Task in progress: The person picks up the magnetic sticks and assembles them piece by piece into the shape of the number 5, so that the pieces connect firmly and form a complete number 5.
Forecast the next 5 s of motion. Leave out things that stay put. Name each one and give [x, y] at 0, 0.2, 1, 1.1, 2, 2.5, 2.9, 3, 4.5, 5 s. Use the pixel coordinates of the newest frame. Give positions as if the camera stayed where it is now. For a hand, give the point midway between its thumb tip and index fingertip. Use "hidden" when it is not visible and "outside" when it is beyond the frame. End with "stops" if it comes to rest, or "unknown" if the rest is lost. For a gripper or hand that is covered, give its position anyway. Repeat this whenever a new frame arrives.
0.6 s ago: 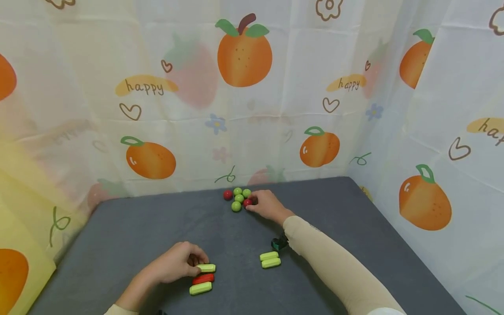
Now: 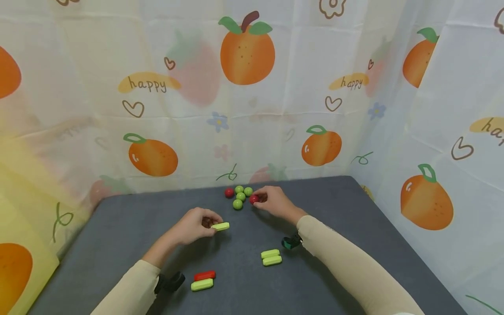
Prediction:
lime green magnetic stick: [220, 227] [224, 220] [230, 217] [232, 216] [239, 217] stops
red magnetic ball: [254, 199] [256, 202] [252, 215] stops
green magnetic ball: [237, 204] [237, 204] [237, 204] [237, 204] [237, 204] [237, 204] [237, 204] [237, 204] [225, 208] [229, 216]
left hand: [215, 227] [219, 221] [226, 218] [227, 217] [234, 217] [234, 216] [228, 205] [229, 202] [222, 208] [226, 216]
right hand: [248, 200] [250, 203] [247, 215] stops

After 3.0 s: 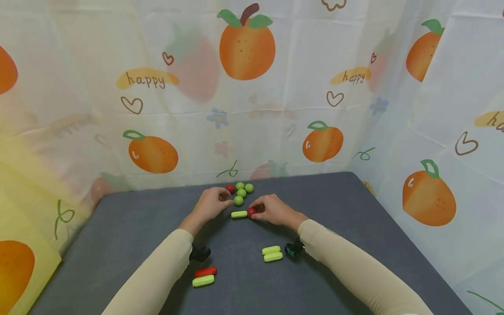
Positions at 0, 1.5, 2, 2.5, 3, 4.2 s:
green magnetic ball: [238, 200] [225, 206] [229, 214] stops
left hand: [230, 199] [223, 205] [227, 213] stops
right hand: [245, 212] [246, 213] [249, 211] [248, 211] [256, 206] [263, 241]

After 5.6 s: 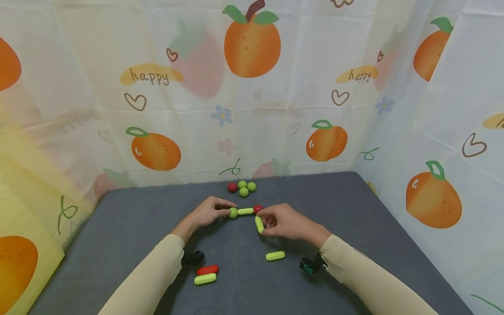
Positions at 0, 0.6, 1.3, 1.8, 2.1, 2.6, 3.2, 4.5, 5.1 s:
lime green magnetic stick: [259, 225] [241, 222] [234, 222] stops
right hand: [254, 225] [235, 221] [229, 223] [229, 228] [229, 227] [229, 226] [231, 217] [236, 192] [235, 194]

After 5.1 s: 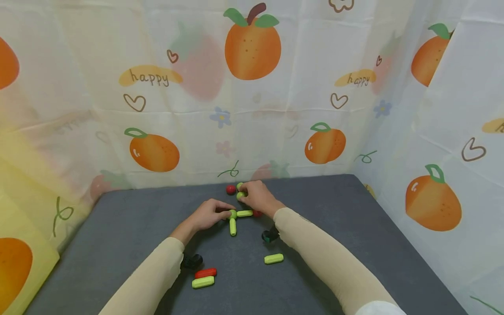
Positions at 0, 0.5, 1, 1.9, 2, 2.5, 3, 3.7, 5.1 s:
green magnetic ball: [240, 196] [245, 195] [245, 204] [242, 235] [241, 237] [236, 241] stops
left hand: [230, 210] [230, 210] [230, 210] [230, 210] [230, 210] [229, 210] [230, 210] [230, 211] [230, 238]
right hand: [234, 195] [238, 194] [239, 204] [236, 234] [235, 236] [229, 239] [228, 238] [226, 238] [262, 256]

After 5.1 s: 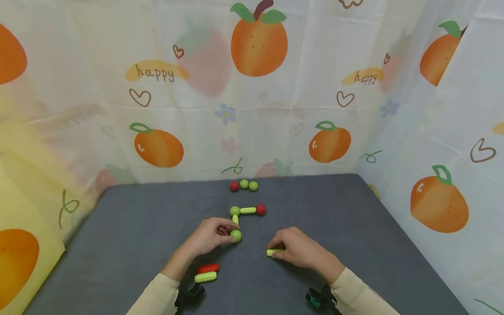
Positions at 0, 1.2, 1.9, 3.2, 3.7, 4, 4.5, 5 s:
lime green magnetic stick: [275, 253] [254, 229] [249, 234] stops
green magnetic ball: [254, 186] [254, 186] [254, 186] [254, 186] [254, 186] [253, 186] [256, 185] [264, 201]
right hand: [264, 253] [246, 230] [241, 234] [258, 184] [252, 180] [247, 185] [249, 186] [258, 201]

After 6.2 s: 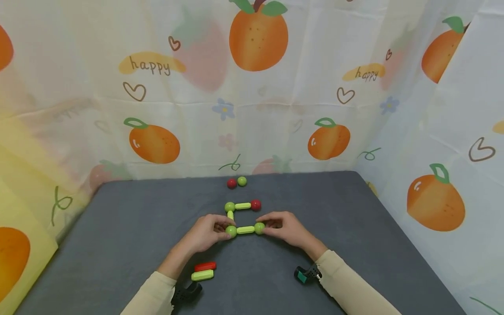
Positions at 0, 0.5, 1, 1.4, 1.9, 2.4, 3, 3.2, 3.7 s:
lime green magnetic stick: [202, 275] [202, 275] [206, 278] [216, 283] [224, 287] [247, 268] [259, 245] [260, 243] [264, 241]
left hand: [229, 230] [206, 261] [203, 286] [213, 287] [223, 288] [245, 271] [257, 248] [258, 244] [261, 242]

